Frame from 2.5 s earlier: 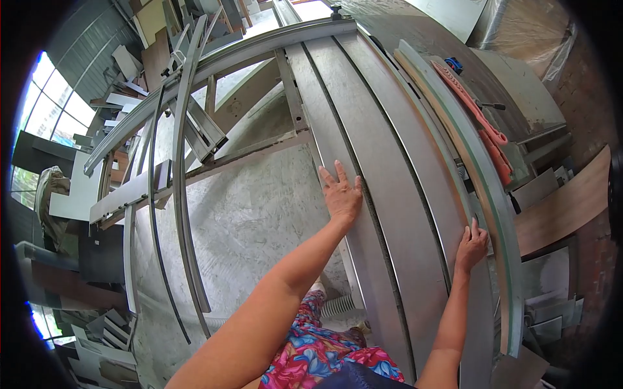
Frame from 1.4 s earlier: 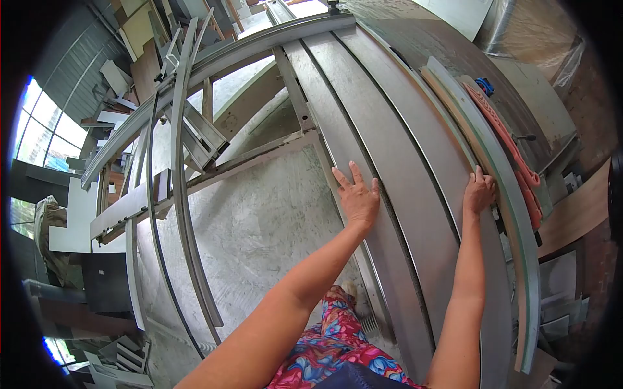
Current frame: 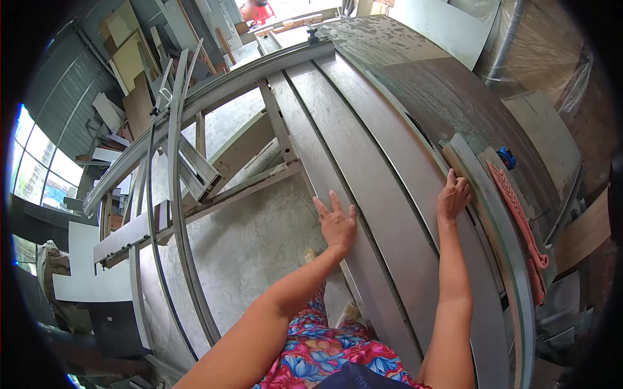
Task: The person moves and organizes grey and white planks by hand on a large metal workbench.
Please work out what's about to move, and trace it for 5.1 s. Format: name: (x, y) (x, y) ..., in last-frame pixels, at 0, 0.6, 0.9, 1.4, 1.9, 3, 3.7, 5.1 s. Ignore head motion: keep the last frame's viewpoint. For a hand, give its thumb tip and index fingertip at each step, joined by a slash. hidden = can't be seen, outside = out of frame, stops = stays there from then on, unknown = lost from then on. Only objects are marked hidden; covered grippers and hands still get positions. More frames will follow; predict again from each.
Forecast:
long thin grey-and-brown wood strip: (404, 112) (371, 80) (366, 74) (355, 65) (345, 62) (371, 120) (368, 140) (339, 182)
metal sliding saw table with outrigger frame: (370, 175) (338, 130) (327, 117) (319, 102) (306, 98) (337, 139) (345, 154) hidden
left hand: (352, 209)/(330, 193) (347, 200)/(329, 182) (345, 194)/(327, 176) (338, 175)/(321, 160) (329, 160)/(313, 147) (318, 159)/(312, 178) (321, 167)/(314, 185) unknown
right hand: (452, 184)/(454, 171) (400, 117)/(401, 111) (399, 107)/(401, 108) (382, 92)/(384, 91) (364, 83)/(371, 87) (422, 243)/(429, 254) (425, 293)/(428, 299) (420, 339)/(423, 341)

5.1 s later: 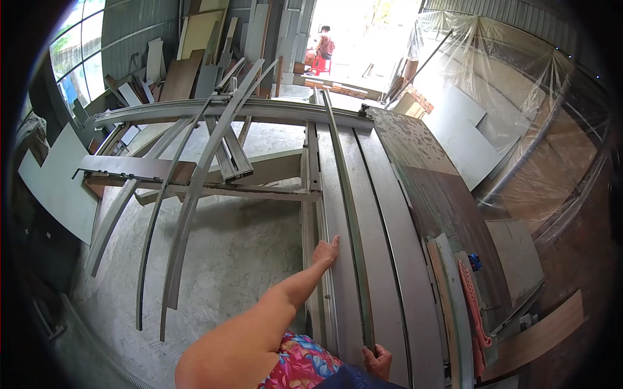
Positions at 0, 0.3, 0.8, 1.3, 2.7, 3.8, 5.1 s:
long thin grey-and-brown wood strip: (351, 214) (347, 223) (314, 211) (206, 181) (155, 172) (140, 206) (140, 206)
metal sliding saw table with outrigger frame: hidden (368, 240) (353, 245) (303, 270) stops
right hand: (365, 349)/(366, 354) (362, 352)/(363, 358) (334, 339)/(337, 347) (225, 294)/(236, 273) (274, 355)/(282, 350) (197, 296)/(197, 285) (187, 335)/(183, 332)

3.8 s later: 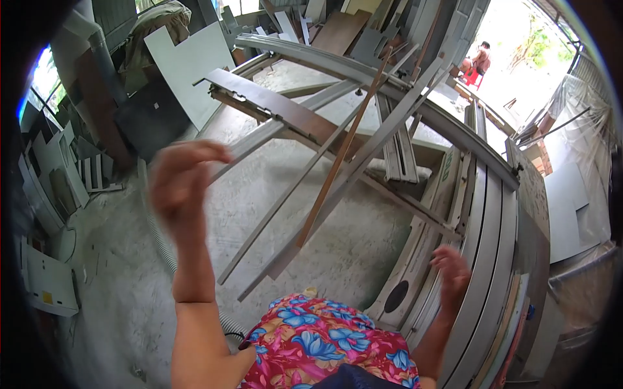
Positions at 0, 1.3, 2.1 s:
left hand: (208, 161)/(208, 154) (290, 345)/(288, 341) (298, 344)/(294, 339)
right hand: (444, 259)/(441, 252) (364, 284)/(358, 280) (329, 320)/(324, 318)

